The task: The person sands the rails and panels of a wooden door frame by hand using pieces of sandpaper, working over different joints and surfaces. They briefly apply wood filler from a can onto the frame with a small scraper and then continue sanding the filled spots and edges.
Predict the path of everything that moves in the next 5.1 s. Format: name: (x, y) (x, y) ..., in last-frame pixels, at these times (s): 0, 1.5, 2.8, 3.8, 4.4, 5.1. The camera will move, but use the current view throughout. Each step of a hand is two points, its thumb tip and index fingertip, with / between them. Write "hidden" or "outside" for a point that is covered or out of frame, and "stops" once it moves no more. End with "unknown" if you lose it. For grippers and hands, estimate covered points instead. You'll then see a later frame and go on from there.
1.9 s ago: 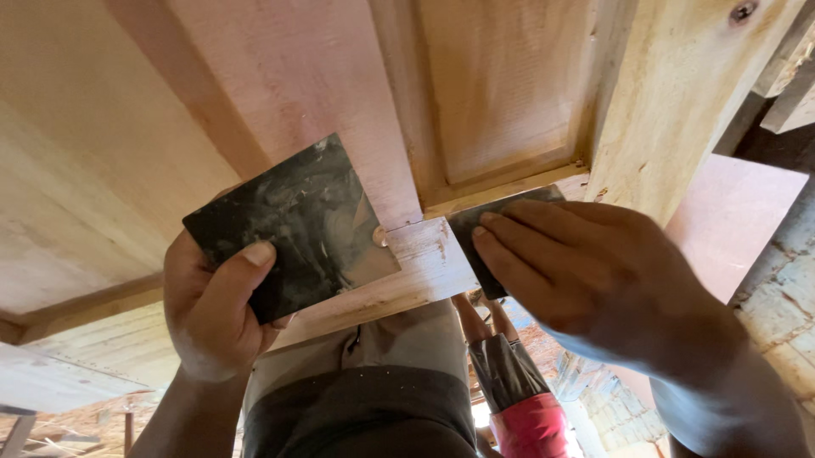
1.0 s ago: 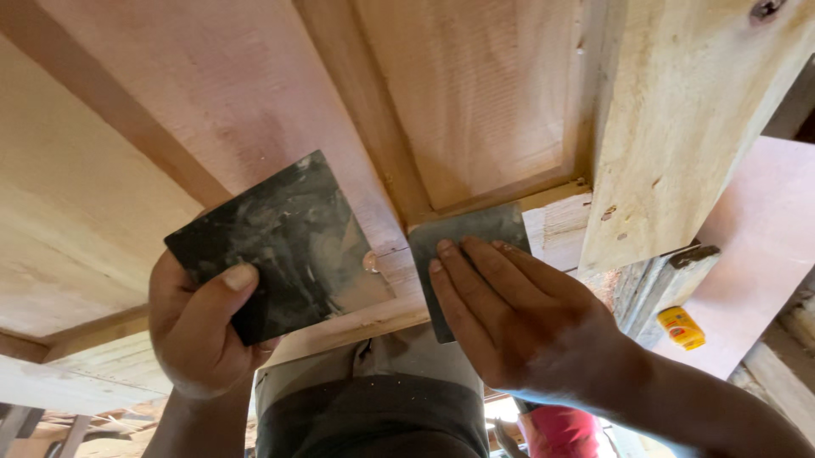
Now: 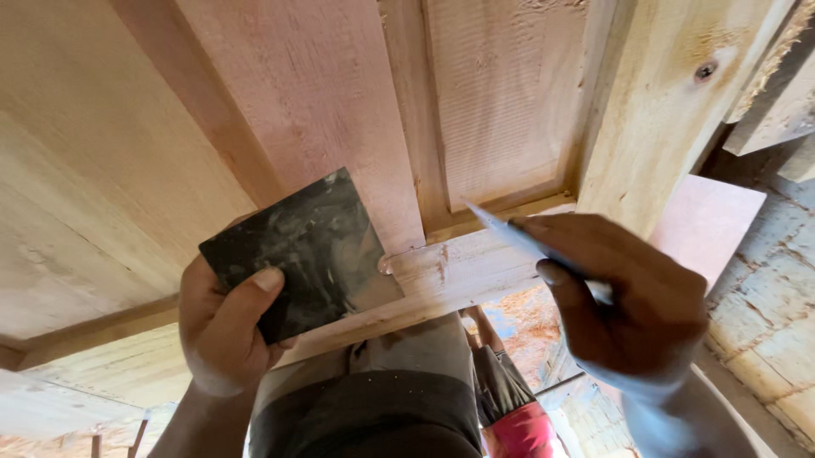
black scraper plate smeared with filler: (303, 256) (258, 267) (282, 224) (366, 181) (333, 224) (338, 244)
plain dark metal scraper: (528, 244) (429, 355) (467, 316) (548, 296) (541, 267) (537, 270)
left hand: (268, 270)/(288, 243) (220, 289)/(247, 248) (366, 197)/(389, 163) (347, 195)/(372, 162) (316, 234)/(336, 192) (320, 249)/(337, 206)
right hand: (542, 251)/(541, 225) (434, 348)/(422, 313) (513, 367)/(490, 350) (558, 347)/(546, 294) (553, 320)/(546, 254) (540, 323)/(545, 258)

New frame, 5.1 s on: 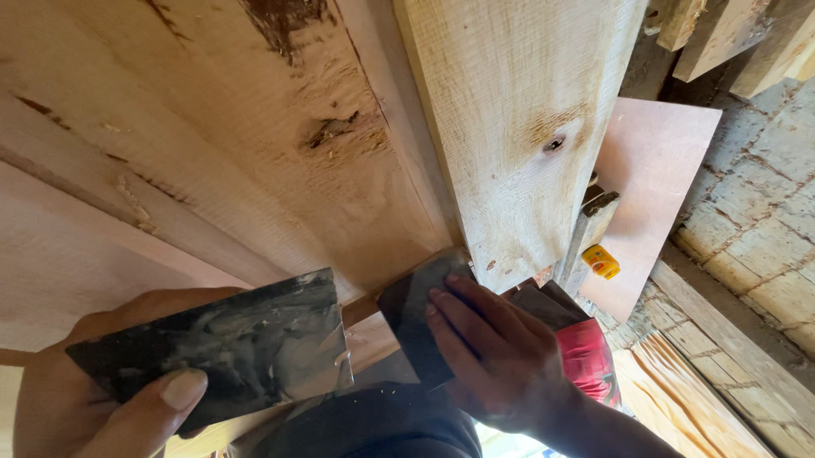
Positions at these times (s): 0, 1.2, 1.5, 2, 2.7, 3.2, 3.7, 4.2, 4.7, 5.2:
black scraper plate smeared with filler: (227, 354) (222, 373) (222, 358) (411, 279) (380, 326) (206, 285) (225, 298) (253, 308) (313, 324) (361, 316)
plain dark metal scraper: (433, 316) (439, 318) (429, 358) (572, 379) (478, 390) (488, 290) (487, 279) (467, 309) (471, 363) (415, 426)
left hand: (201, 376)/(225, 306) (195, 379)/(232, 308) (191, 379)/(228, 304) (371, 287)/(379, 264) (361, 334)/(383, 301) (177, 333)/(183, 297) (199, 329)/(214, 275) (239, 335)/(255, 283) (290, 332)/(305, 304) (339, 316)/(355, 312)
right hand: (443, 362)/(436, 307) (457, 362)/(446, 308) (449, 397)/(445, 346) (587, 422)/(618, 369) (494, 411)/(499, 391) (505, 308)/(505, 280) (495, 294)/(498, 267) (480, 324)/(485, 299) (468, 383)/(474, 367) outside/(421, 448)

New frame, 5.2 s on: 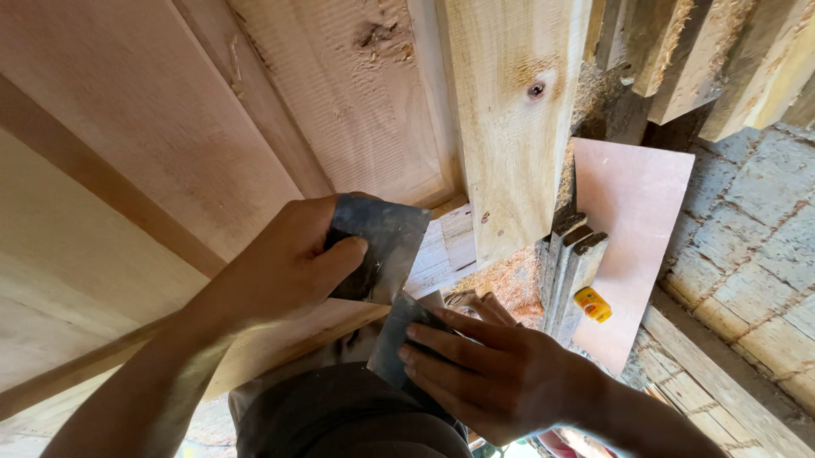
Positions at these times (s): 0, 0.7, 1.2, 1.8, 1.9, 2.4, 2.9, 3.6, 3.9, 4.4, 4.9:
black scraper plate smeared with filler: (372, 249) (382, 249) (306, 237) (306, 247) (307, 247) (312, 244) (312, 248) (324, 292) (340, 294) (369, 276) (410, 263)
plain dark metal scraper: (414, 350) (418, 352) (446, 265) (453, 278) (447, 275) (453, 272) (452, 242) (447, 244) (459, 238) (531, 260) (550, 310)
left hand: (353, 245)/(366, 248) (365, 244)/(383, 245) (287, 241)/(318, 224) (285, 246)/(317, 224) (286, 248)/(319, 223) (287, 245)/(325, 219) (291, 244)/(314, 217) (302, 297)/(317, 259) (318, 298)/(337, 262) (353, 280)/(366, 249) (395, 267)/(396, 242)
right hand: (444, 394)/(419, 366) (443, 386)/(422, 358) (457, 299)/(443, 261) (465, 296)/(454, 268) (460, 293)/(450, 267) (464, 287)/(453, 257) (472, 267)/(451, 239) (468, 263)/(451, 237) (489, 256)/(468, 230) (549, 288)/(548, 275) (534, 311)/(526, 288)

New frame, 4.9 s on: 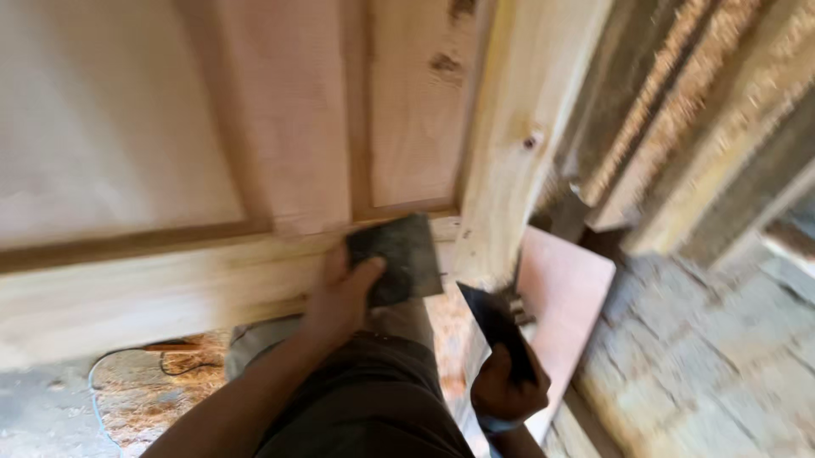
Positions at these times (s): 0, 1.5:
black scraper plate smeared with filler: (395, 260) (287, 322)
plain dark metal scraper: (497, 328) (462, 240)
left hand: (382, 258)/(387, 239) (282, 340)/(268, 329)
right hand: (484, 328)/(481, 307) (480, 243)/(469, 227)

